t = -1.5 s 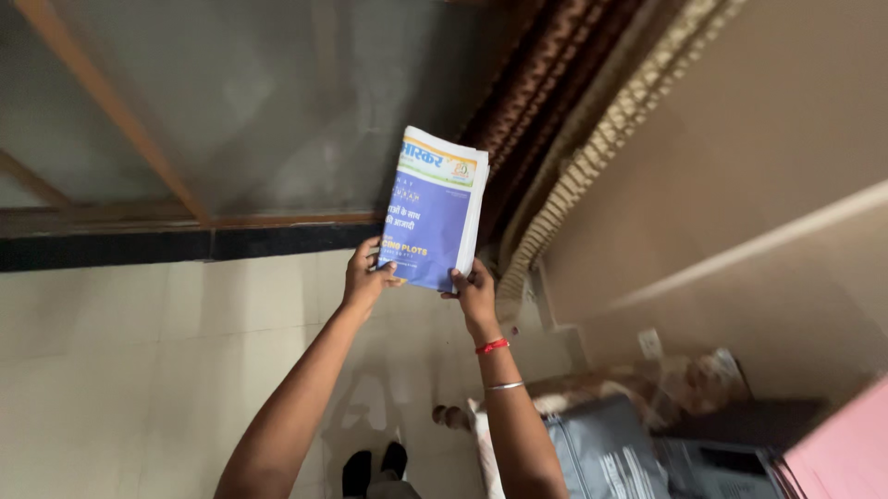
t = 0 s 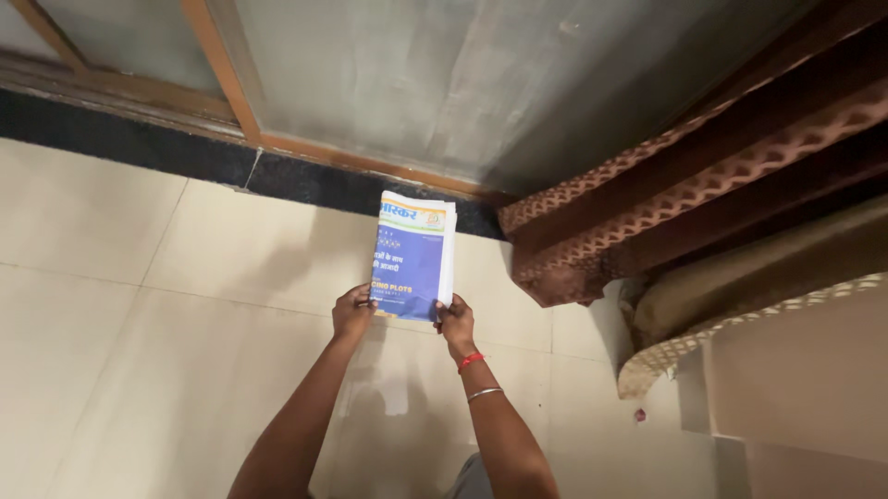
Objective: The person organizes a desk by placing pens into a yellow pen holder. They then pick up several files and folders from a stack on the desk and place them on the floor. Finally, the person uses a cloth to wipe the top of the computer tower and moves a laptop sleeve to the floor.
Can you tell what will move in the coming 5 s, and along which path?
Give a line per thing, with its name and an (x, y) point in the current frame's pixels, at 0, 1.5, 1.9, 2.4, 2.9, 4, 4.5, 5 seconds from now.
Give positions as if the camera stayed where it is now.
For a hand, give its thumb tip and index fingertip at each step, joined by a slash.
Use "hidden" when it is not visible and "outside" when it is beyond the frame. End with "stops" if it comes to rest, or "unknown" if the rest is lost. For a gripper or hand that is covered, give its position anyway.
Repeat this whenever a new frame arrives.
folded newspaper with blue advertisement: (412, 258) (390, 280) (369, 320) stops
left hand: (375, 301)/(372, 286) (372, 321)/(356, 307) (387, 310)/(376, 289) (447, 329)/(437, 292) (641, 413)/(639, 358) outside outside outside
right hand: (437, 301)/(436, 296) (407, 319)/(417, 318) (434, 314)/(440, 302) (518, 337)/(521, 318) (740, 449)/(740, 426) outside outside outside

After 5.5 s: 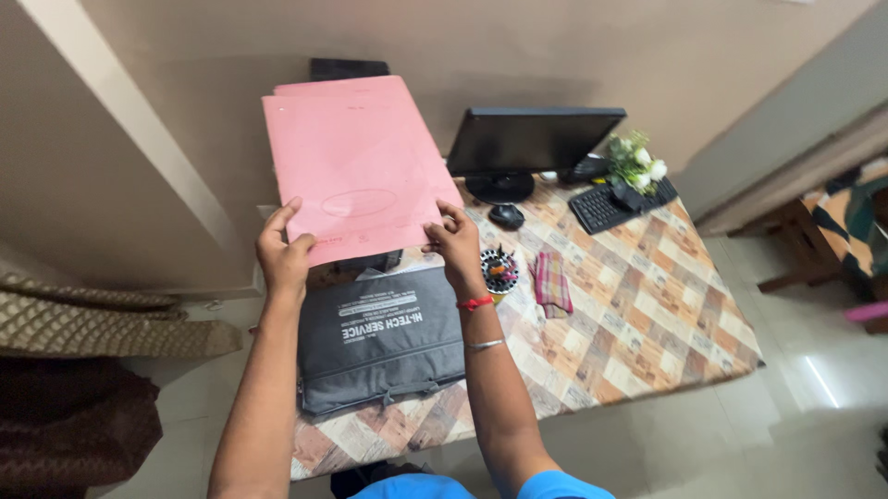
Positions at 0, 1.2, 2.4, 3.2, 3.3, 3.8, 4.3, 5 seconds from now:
light pink folder: (358, 169) outside outside outside outside outside stops
left hand: (311, 238)/(299, 201) outside outside outside outside outside outside (119, 482)/(60, 485)
right hand: (427, 224)/(434, 203) (144, 326)/(128, 306) outside outside outside outside outside (156, 386)/(145, 378)

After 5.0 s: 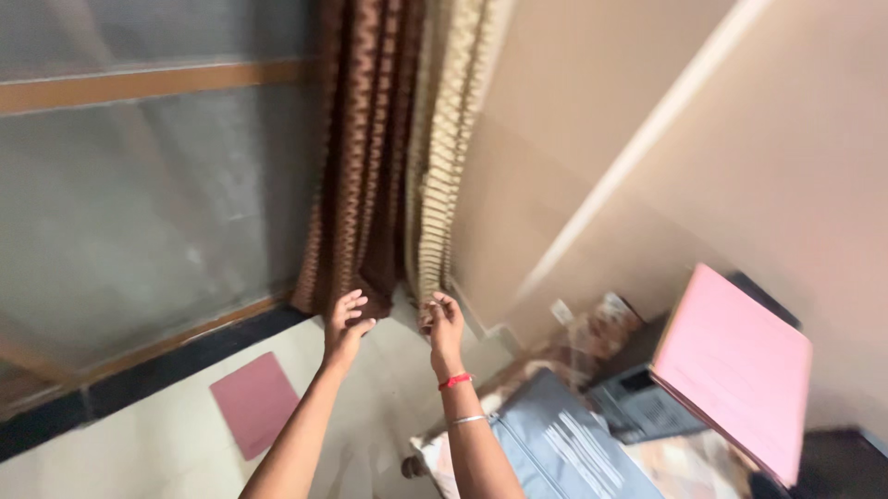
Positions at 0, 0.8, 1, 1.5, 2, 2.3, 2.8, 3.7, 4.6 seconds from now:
light pink folder: (735, 371) (735, 371) (735, 371) (732, 359) (728, 365) (710, 372) (678, 367) (492, 314) (202, 353)
left hand: (372, 323)/(359, 294) (564, 351)/(570, 318) (612, 370)/(621, 340) (652, 376)/(656, 347) (636, 376)/(648, 350) (616, 366)/(628, 336) (602, 372)/(616, 335) (438, 322)/(444, 274) (169, 440)/(132, 387)
right hand: (433, 305)/(433, 295) (622, 368)/(629, 359) (674, 401)/(682, 391) (739, 457)/(779, 460) (728, 462)/(758, 467) (727, 467)/(753, 472) (687, 459)/(695, 444) (532, 352)/(544, 327) (289, 372)/(281, 341)

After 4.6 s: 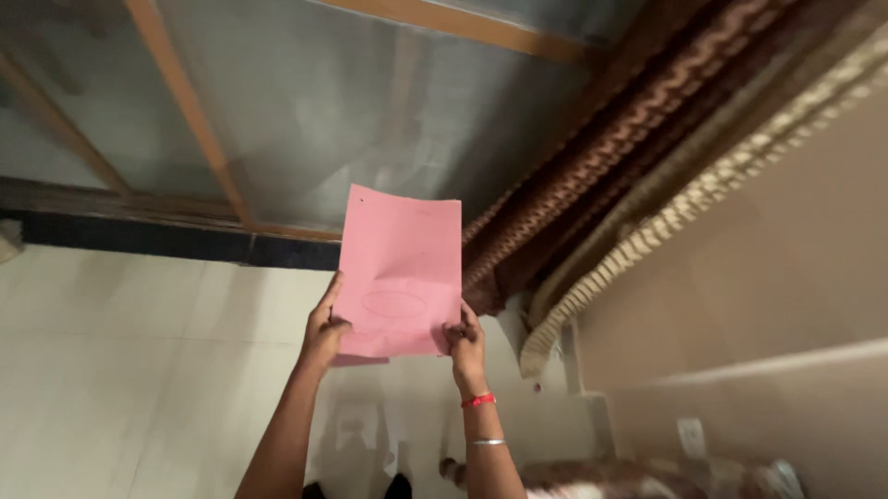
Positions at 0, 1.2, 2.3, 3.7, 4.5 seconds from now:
light pink folder: (400, 274) (381, 290) (371, 295) (376, 333) (376, 333)
left hand: (346, 329)/(340, 272) (344, 322)/(344, 293) (338, 313)/(339, 294) (371, 298)/(365, 268) (582, 372)/(591, 335)
right hand: (447, 326)/(452, 295) (415, 313)/(411, 305) (401, 314)/(398, 304) (431, 299)/(434, 287) (654, 411)/(664, 396)

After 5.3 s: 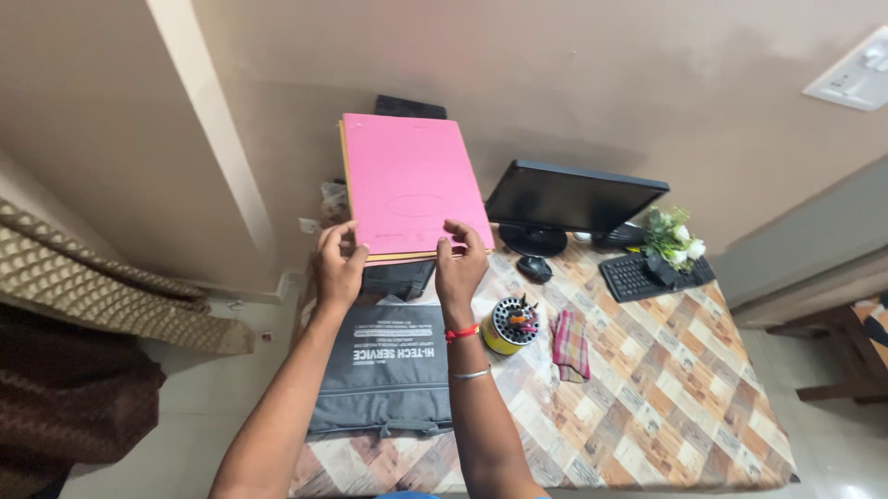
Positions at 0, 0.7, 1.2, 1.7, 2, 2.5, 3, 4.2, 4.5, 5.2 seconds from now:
bright magenta folder: (413, 184) (411, 184) (392, 204) (368, 231) (337, 242) (182, 329) outside outside outside outside
left hand: (363, 246)/(355, 227) (359, 247)/(348, 224) (333, 260)/(332, 235) (317, 289)/(317, 261) (285, 291)/(278, 266) (148, 402)/(98, 376) outside outside outside outside
right hand: (443, 239)/(448, 224) (454, 246)/(478, 228) (444, 252)/(458, 236) (423, 267)/(424, 254) (397, 277)/(396, 254) (273, 328)/(266, 301) outside/(63, 495) outside outside outside

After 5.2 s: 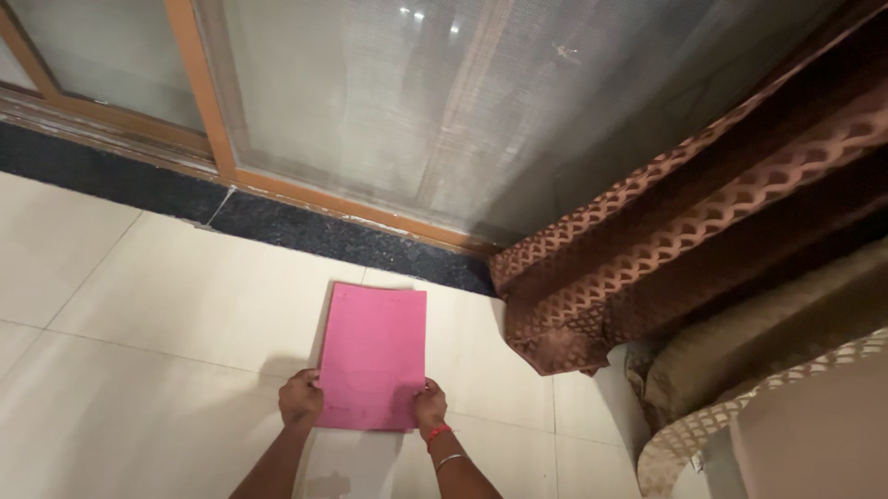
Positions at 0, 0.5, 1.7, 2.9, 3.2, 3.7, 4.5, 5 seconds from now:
bright magenta folder: (372, 356) (362, 366) (372, 460) stops
left hand: (311, 385)/(318, 368) (308, 400)/(301, 378) (691, 477)/(635, 374) unknown
right hand: (421, 390)/(414, 376) (424, 400)/(427, 390) outside/(822, 472) unknown

